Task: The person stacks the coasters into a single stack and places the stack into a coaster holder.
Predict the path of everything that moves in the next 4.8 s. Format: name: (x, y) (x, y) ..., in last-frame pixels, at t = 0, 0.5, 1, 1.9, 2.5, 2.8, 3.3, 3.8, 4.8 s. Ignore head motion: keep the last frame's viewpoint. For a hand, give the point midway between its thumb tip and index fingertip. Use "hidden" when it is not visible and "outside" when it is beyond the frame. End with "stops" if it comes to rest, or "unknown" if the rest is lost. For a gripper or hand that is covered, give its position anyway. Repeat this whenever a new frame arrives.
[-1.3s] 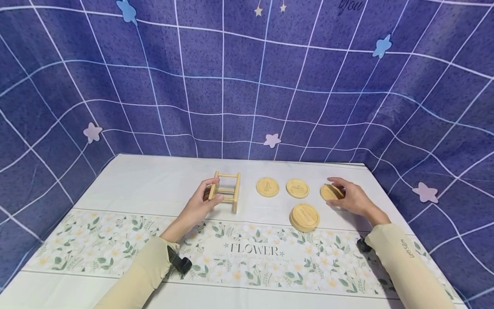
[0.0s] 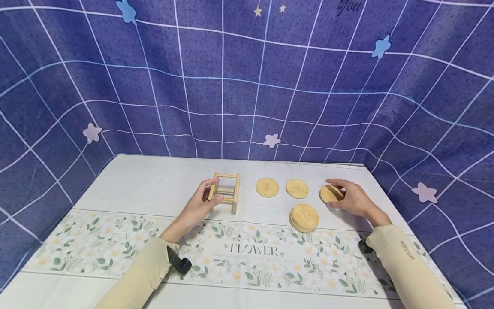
round wooden coaster: (331, 194) (331, 194) (330, 194) (330, 195) (329, 197) (327, 198) (326, 200) (324, 201) (319, 204)
right hand: (321, 193) (320, 193) (320, 194) (319, 196) (318, 196) (316, 197) (315, 199) (313, 201) (308, 204)

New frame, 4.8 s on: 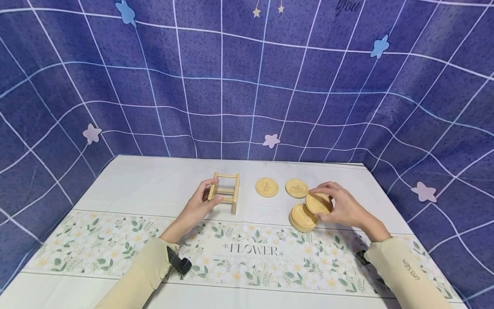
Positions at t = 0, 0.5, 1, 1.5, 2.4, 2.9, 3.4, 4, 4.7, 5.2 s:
round wooden coaster: (319, 203) (317, 205) (315, 206) (313, 208) (310, 211) (308, 213) stops
right hand: (307, 204) (306, 205) (305, 207) (303, 208) (299, 211) (296, 212) (295, 215) (294, 215) (295, 208) (300, 196)

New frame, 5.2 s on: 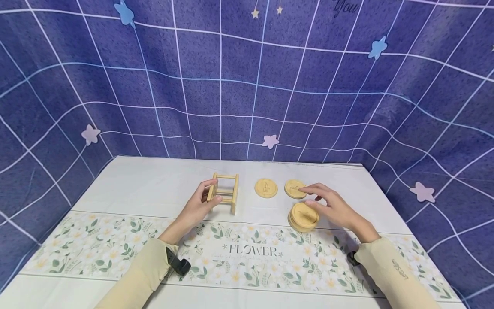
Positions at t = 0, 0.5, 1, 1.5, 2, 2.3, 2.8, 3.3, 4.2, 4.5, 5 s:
right hand: (299, 196) (300, 190) (302, 187) (304, 184) (305, 183) (303, 185) (301, 185) (299, 185) (294, 187) stops

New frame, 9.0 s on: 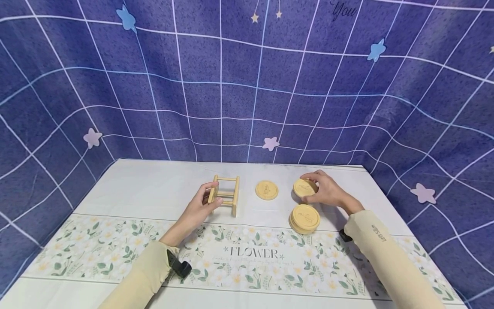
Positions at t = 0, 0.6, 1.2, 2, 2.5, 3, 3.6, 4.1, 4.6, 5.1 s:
round wooden coaster: (305, 189) (305, 187) (305, 189) (305, 193) (306, 196) (307, 200) (307, 204) (306, 208) (306, 211) (307, 213)
right hand: (296, 189) (297, 188) (296, 189) (297, 193) (297, 196) (298, 200) (298, 205) (297, 210) (297, 213) (297, 215)

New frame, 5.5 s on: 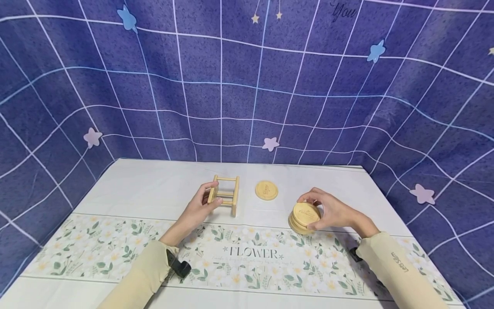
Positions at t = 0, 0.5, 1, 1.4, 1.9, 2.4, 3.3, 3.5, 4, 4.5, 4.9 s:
right hand: (297, 215) (298, 216) (297, 213) (293, 208) (287, 199) (282, 195) (272, 190) (269, 189) (265, 189) (262, 187) (259, 187)

